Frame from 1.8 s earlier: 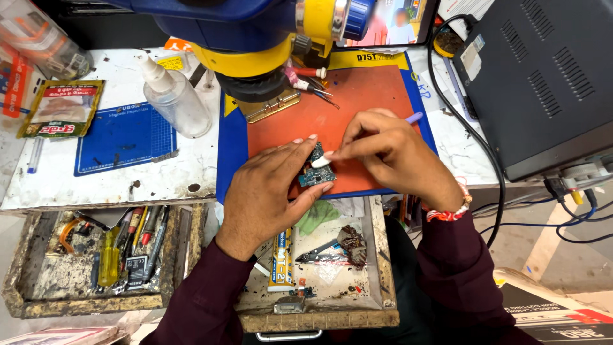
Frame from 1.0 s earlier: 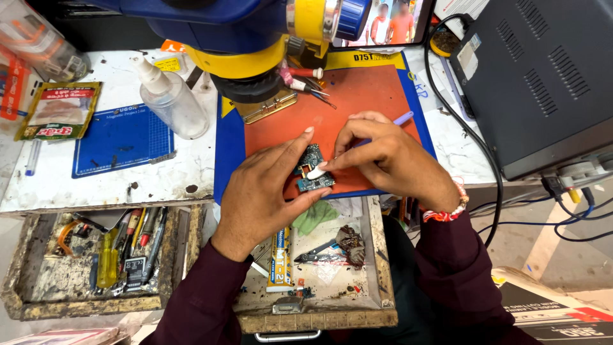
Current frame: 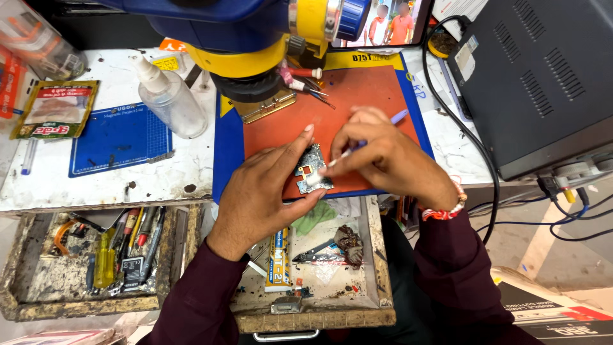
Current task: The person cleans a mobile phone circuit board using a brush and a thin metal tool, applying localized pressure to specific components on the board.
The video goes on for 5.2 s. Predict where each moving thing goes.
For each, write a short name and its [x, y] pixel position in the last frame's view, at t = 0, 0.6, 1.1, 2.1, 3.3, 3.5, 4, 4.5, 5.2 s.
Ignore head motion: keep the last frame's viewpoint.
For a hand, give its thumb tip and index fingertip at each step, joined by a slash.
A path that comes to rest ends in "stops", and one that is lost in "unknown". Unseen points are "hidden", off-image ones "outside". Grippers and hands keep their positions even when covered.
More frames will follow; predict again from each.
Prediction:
purple and white toothbrush: [358, 146] [358, 139] [362, 140] [369, 156] [381, 209] [368, 220] [361, 230] [351, 228] [346, 235]
phone circuit board: [312, 171] [313, 171] [315, 171] [314, 173] [313, 173] [322, 178] [322, 175] [314, 173] [317, 173]
left hand: [323, 195]/[310, 124] [323, 195]/[311, 128] [324, 195]/[314, 131] [324, 192]/[313, 136] [340, 201]/[313, 160] [328, 204]/[316, 161] [328, 190]/[314, 162] [328, 192]/[318, 162] [324, 187]/[320, 160]
right hand: [344, 169]/[325, 175] [345, 159]/[326, 166] [350, 157]/[324, 163] [352, 165]/[328, 170] [365, 209]/[335, 179] [360, 218]/[342, 176] [351, 219]/[346, 176] [340, 210]/[337, 170] [334, 223]/[341, 169]

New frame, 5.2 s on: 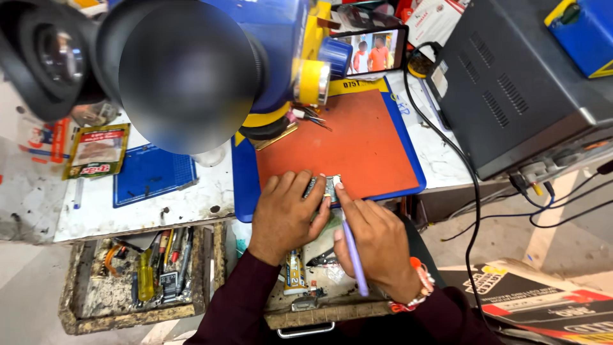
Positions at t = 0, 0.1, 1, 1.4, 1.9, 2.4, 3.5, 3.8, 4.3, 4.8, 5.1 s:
purple and white toothbrush: [350, 238] [354, 241] [352, 239] [347, 224] [351, 231] [345, 230] [349, 231] [347, 230] [348, 230] [347, 231] [352, 234]
left hand: [327, 199]/[322, 177] [327, 197]/[322, 177] [318, 203]/[321, 177] [322, 198]/[319, 175] [324, 198]/[319, 178] [323, 199]/[319, 177] [313, 290]/[322, 270] [322, 287]/[332, 268] [347, 244]/[358, 227] [323, 207]/[311, 178] [322, 207]/[311, 183]
right hand: [338, 229]/[341, 183] [343, 233]/[340, 187] [346, 228]/[342, 208] [341, 221]/[341, 200] [343, 223]/[333, 192] [340, 227]/[334, 196] [342, 225]/[336, 194] [342, 225]/[336, 194] [342, 226]/[337, 195] [340, 225]/[335, 194] [343, 225]/[340, 197]

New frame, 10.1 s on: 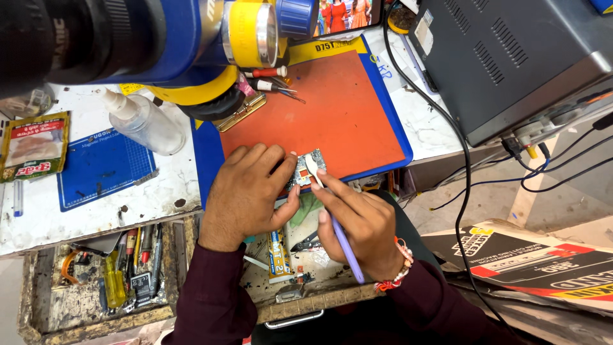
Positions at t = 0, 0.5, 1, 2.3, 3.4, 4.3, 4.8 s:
purple and white toothbrush: [334, 221] [330, 217] [338, 224] [335, 218] [333, 214] [334, 209] [335, 205]

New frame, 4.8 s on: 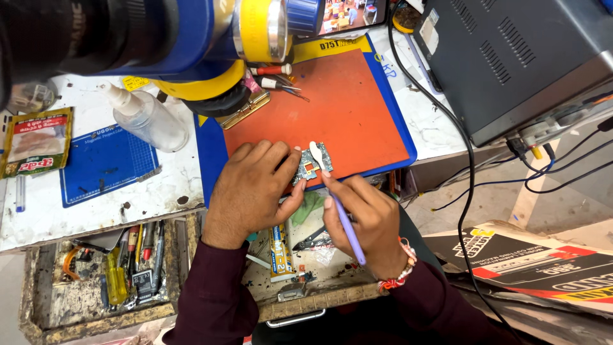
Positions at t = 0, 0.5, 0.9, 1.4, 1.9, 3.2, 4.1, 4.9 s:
purple and white toothbrush: [338, 204] [342, 214] [332, 202] [337, 206] [342, 216] [335, 204] [353, 217] [347, 206]
right hand: [332, 200]/[326, 176] [335, 203]/[326, 183] [324, 201]/[319, 174] [333, 200]/[324, 181] [338, 208]/[327, 187] [328, 203]/[326, 184] [347, 204]/[341, 191] [345, 199]/[338, 183]

